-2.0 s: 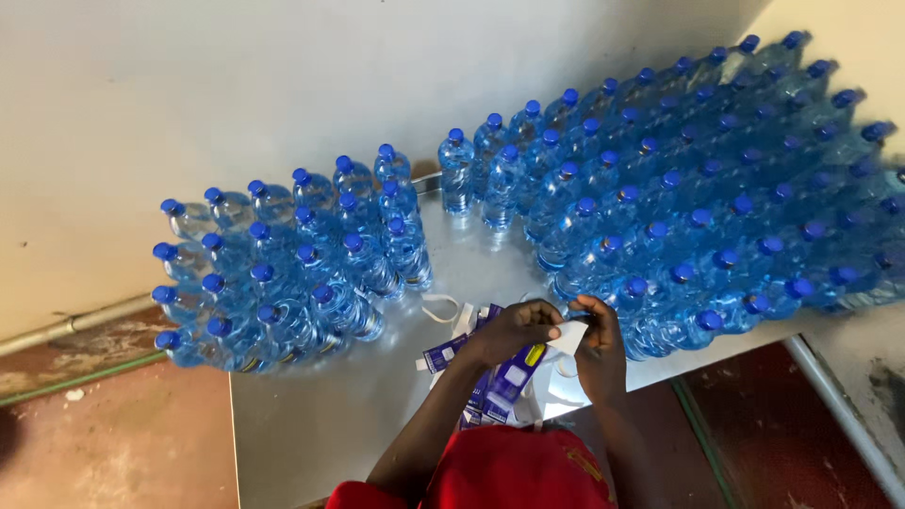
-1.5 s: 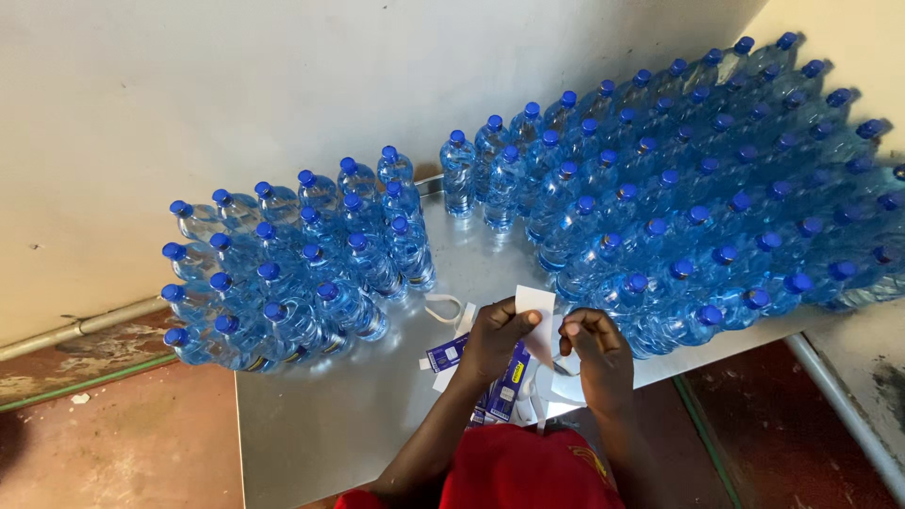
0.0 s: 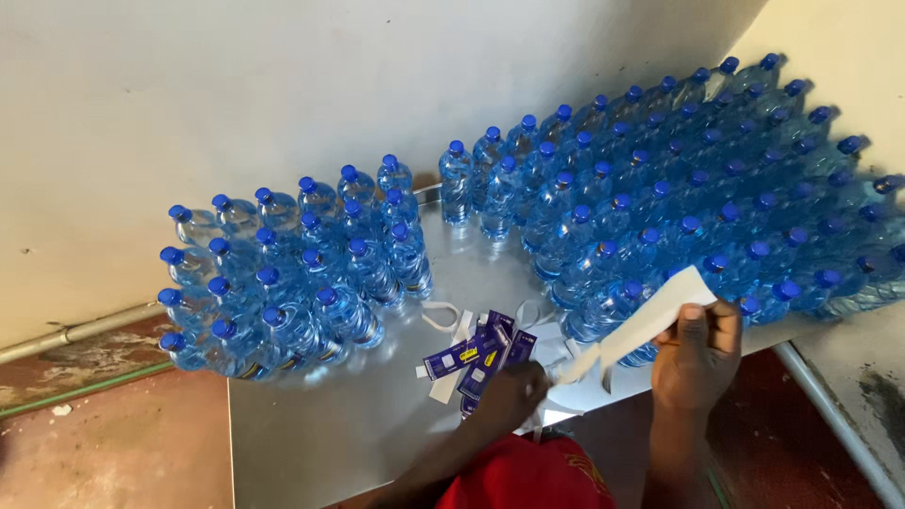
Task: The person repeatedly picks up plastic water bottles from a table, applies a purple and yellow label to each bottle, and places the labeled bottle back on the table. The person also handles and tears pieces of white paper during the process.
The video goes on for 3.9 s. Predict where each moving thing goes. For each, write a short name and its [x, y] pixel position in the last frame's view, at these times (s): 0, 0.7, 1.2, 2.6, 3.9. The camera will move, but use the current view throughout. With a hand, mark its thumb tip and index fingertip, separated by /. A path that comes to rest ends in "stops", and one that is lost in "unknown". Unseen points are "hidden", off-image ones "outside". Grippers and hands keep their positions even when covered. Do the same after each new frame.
clear water bottle with blue cap: [600, 311] [600, 311] [600, 311] [600, 311] [542, 324]
purple and yellow label: [643, 322] [586, 351] [560, 324] [552, 355] [542, 382]
left hand: [552, 390]/[542, 399] [587, 336]/[590, 345] [520, 307]/[536, 312] [529, 406]/[557, 351] [532, 399]/[526, 329]
right hand: [693, 317]/[694, 310] [600, 364]/[599, 332] [612, 350]/[610, 343] [563, 367]/[562, 363] [575, 387]/[579, 389]

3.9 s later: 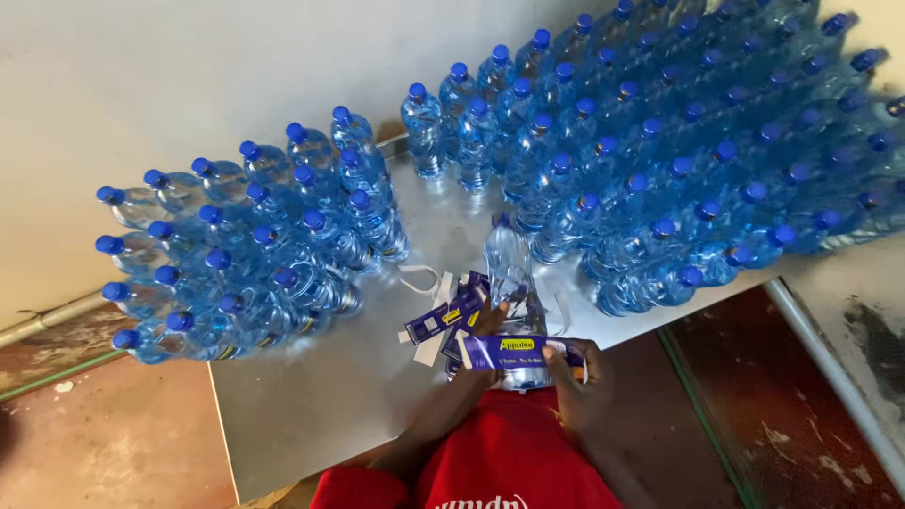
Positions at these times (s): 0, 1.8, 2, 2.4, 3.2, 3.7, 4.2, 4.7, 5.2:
clear water bottle with blue cap: [513, 300] [508, 289] [517, 294] [604, 262] [511, 332] [351, 296] [357, 283] stops
purple and yellow label: [519, 353] [497, 354] [498, 360] [542, 326] [492, 393] hidden hidden hidden hidden
purple and yellow label: hidden hidden hidden hidden hidden hidden hidden [445, 338] [482, 315]
left hand: [507, 375]/[499, 303] [484, 295]/[516, 300] [492, 307]/[537, 291] [458, 313]/[466, 305] [462, 355]/[490, 337] [352, 313]/[324, 297] [413, 326]/[402, 329] [431, 310]/[434, 310] [453, 308]/[449, 296]
right hand: [552, 359]/[557, 358] [582, 394]/[567, 327] [572, 378]/[529, 325] [577, 279]/[595, 255] [482, 349]/[480, 297] [332, 313]/[345, 258] [432, 281]/[450, 252] [440, 331]/[448, 321] [503, 314]/[506, 326]

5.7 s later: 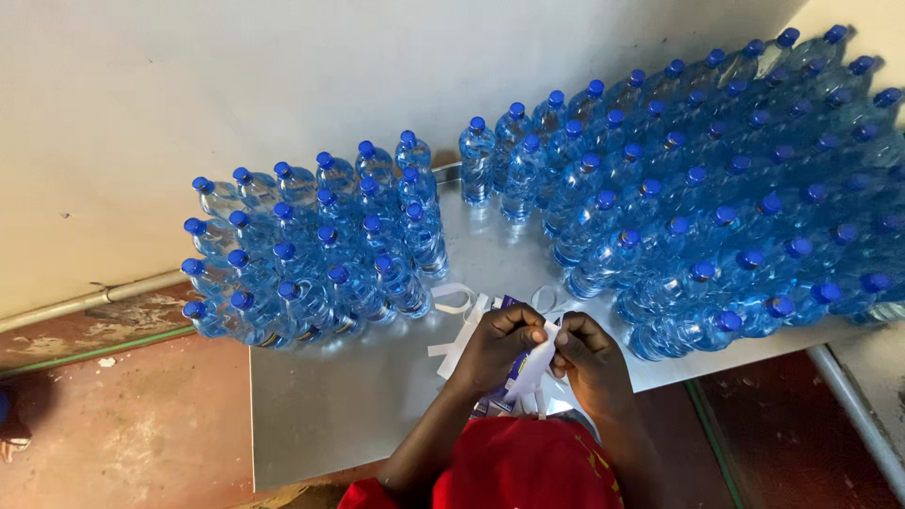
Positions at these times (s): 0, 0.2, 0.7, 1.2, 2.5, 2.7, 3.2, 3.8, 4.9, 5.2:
clear water bottle with blue cap: [597, 267] [597, 267] [597, 267] [597, 267] [597, 267] [597, 267] [597, 267] [597, 267] [589, 277] [558, 279]
purple and yellow label: [534, 361] [543, 354] [549, 318] [550, 295] [649, 324] [724, 339] [675, 344] [628, 309] [620, 349] [553, 330]
left hand: [546, 335]/[544, 342] [547, 333]/[549, 343] [524, 319]/[525, 313] [538, 302]/[526, 298] [609, 372]/[603, 341] [657, 423]/[615, 421] [670, 379]/[659, 322] [601, 299]/[604, 301] [604, 292]/[589, 262] [553, 288]/[550, 251]
right hand: [562, 343]/[557, 343] [560, 342]/[558, 346] [576, 338]/[586, 316] [597, 395]/[601, 367] [701, 326]/[698, 315] [766, 349]/[768, 331] [694, 366]/[695, 346] [668, 335]/[679, 333] [655, 356]/[666, 354] [605, 341]/[614, 338]

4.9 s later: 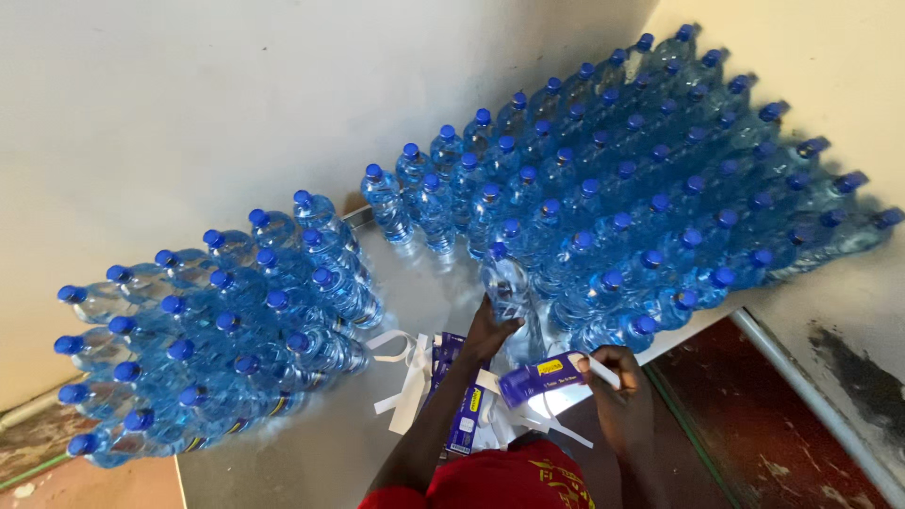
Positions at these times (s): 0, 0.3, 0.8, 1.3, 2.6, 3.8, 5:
clear water bottle with blue cap: [512, 300] [475, 315] [475, 311] [479, 321] [455, 339] [569, 336] [276, 474]
purple and yellow label: [549, 375] [484, 369] [505, 384] [510, 386] [452, 397] [509, 367] hidden
left hand: [526, 316]/[508, 286] [471, 329]/[464, 289] [456, 320]/[475, 281] [459, 333]/[481, 288] [415, 341]/[476, 289] [537, 403]/[501, 329] [297, 473]/[235, 481]
right hand: [581, 375]/[591, 370] [532, 372]/[540, 365] [550, 380]/[557, 375] [553, 385]/[561, 382] [512, 398]/[500, 370] [558, 347]/[576, 306] [315, 485]/[280, 443]

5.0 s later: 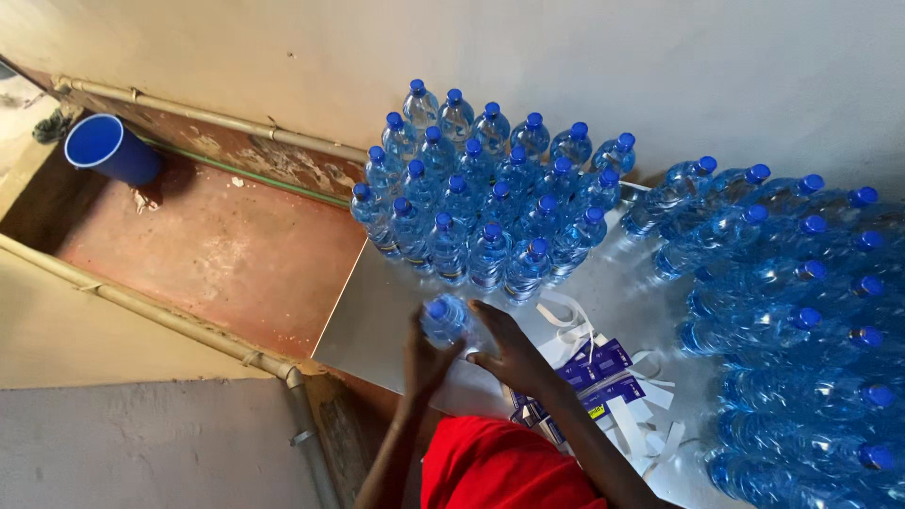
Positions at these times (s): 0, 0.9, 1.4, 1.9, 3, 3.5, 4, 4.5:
clear water bottle with blue cap: [451, 325] [373, 255] stops
purple and yellow label: hidden [594, 389] [593, 395] [642, 401] [706, 413] [879, 506] outside [818, 499]
left hand: [469, 339]/[426, 304] [385, 252]/[349, 255] [492, 295]/[479, 290] [677, 382]/[682, 378] [724, 416]/[734, 395] [690, 427]/[682, 429] [814, 488]/[821, 477] [812, 488]/[808, 492]
right hand: [474, 359]/[474, 309] [609, 351]/[644, 357] [590, 372]/[597, 370] [686, 392]/[674, 380] [707, 414]/[696, 419] outside outside outside/[826, 499]

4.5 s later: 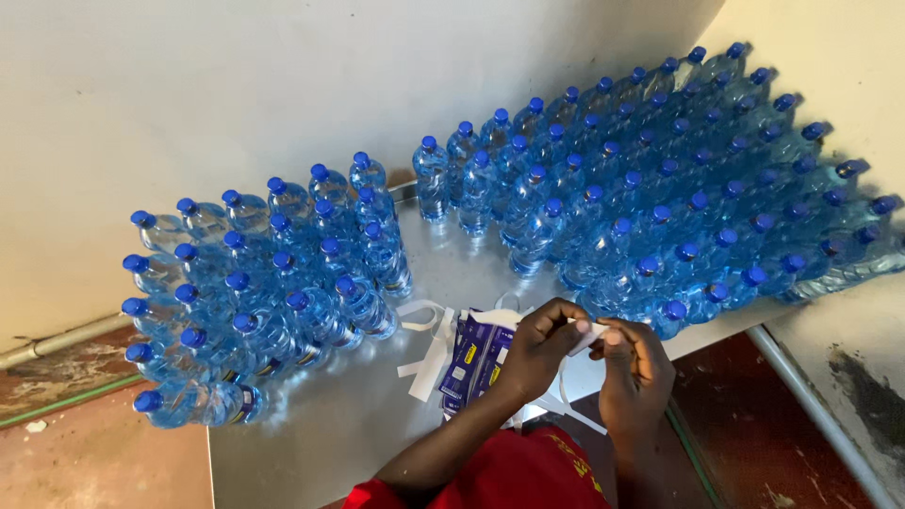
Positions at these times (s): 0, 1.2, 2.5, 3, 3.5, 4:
clear water bottle with blue cap: [534, 239] [534, 239] [534, 239] [531, 258] [539, 256] [546, 266]
purple and yellow label: [591, 336] [531, 271] [611, 325] [606, 331] [556, 327] [565, 341]
left hand: [587, 331]/[590, 335] [492, 261]/[509, 261] [532, 266]/[523, 253] [548, 259]/[525, 245] [526, 249]/[520, 247] [529, 263]/[544, 249]
right hand: [609, 341]/[602, 330] [505, 319]/[497, 325] [631, 327]/[629, 316] [596, 332]/[590, 329] [588, 326]/[590, 332] [593, 337]/[602, 347]

